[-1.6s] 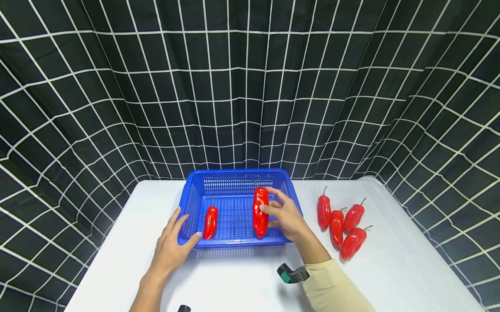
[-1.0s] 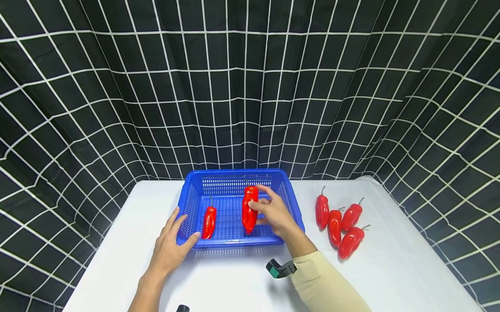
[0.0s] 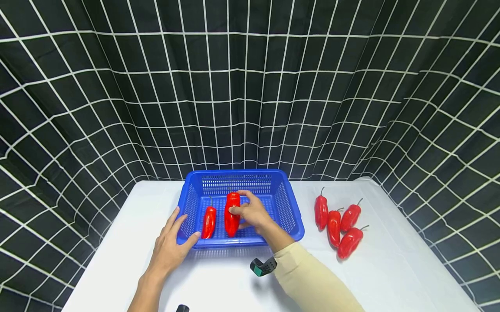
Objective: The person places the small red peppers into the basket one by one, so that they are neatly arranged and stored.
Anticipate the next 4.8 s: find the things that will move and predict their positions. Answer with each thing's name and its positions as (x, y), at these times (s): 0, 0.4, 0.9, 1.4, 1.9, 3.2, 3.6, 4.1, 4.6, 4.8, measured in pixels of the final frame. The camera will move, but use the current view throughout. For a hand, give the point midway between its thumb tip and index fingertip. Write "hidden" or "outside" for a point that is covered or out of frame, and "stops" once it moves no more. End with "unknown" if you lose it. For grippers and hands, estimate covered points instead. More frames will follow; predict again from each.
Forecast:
small red pepper: (232, 214) (227, 217) (224, 218) (221, 220) (225, 220) (237, 222) stops
right hand: (237, 201) (232, 205) (228, 208) (227, 209) (228, 208) (238, 200) (243, 198) (254, 195) (271, 194) (278, 194)

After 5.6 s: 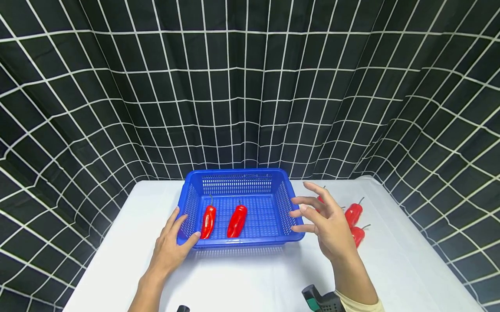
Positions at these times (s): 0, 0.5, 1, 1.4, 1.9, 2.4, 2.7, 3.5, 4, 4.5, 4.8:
right hand: (308, 195) (322, 198) (337, 198) (343, 200) (356, 202) (363, 205) (366, 207) (374, 219) (375, 226) (371, 232) (368, 233)

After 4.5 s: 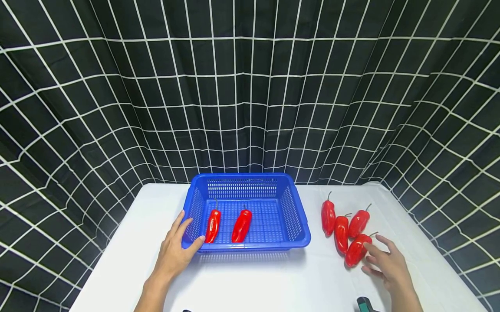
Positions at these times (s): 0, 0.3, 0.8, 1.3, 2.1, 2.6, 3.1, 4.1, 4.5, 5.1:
small red pepper: (358, 250) (358, 250) (357, 250) (358, 252) (359, 252) (368, 250) (373, 244) (363, 234) (353, 229) (327, 219)
right hand: (379, 239) (375, 240) (372, 240) (372, 241) (371, 242) (380, 240) (385, 230) (374, 214) (364, 207) (338, 198)

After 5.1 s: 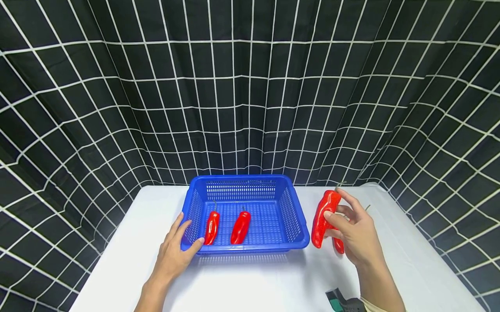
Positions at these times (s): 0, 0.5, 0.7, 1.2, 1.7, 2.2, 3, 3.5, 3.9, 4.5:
small red pepper: (324, 218) (309, 215) (303, 213) (285, 211) (271, 211) (260, 212) (242, 216) (234, 219) (230, 222) (230, 225)
right hand: (336, 198) (320, 195) (313, 195) (295, 194) (280, 196) (267, 197) (248, 201) (239, 205) (234, 209) (233, 214)

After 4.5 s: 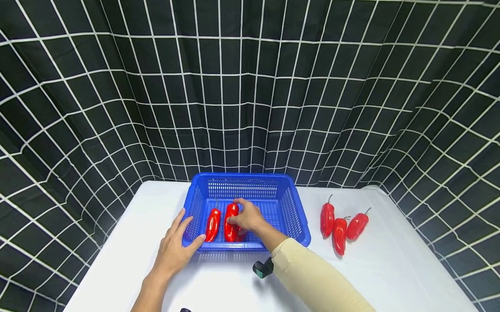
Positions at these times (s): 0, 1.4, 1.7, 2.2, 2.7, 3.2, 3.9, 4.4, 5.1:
right hand: (235, 212) (235, 210) (238, 209) (247, 207) (260, 206) (276, 202) (303, 202) (318, 201) (336, 197)

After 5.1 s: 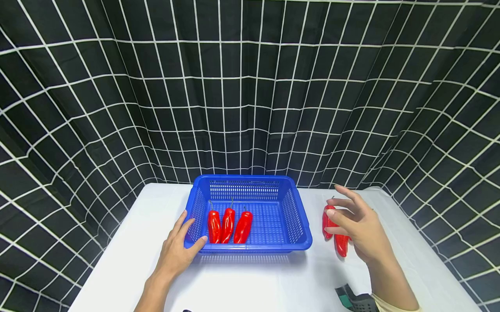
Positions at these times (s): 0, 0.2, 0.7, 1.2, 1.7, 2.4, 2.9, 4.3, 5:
right hand: (336, 198) (341, 197) (349, 196) (358, 196) (367, 197) (377, 204) (380, 212) (372, 218) (370, 223)

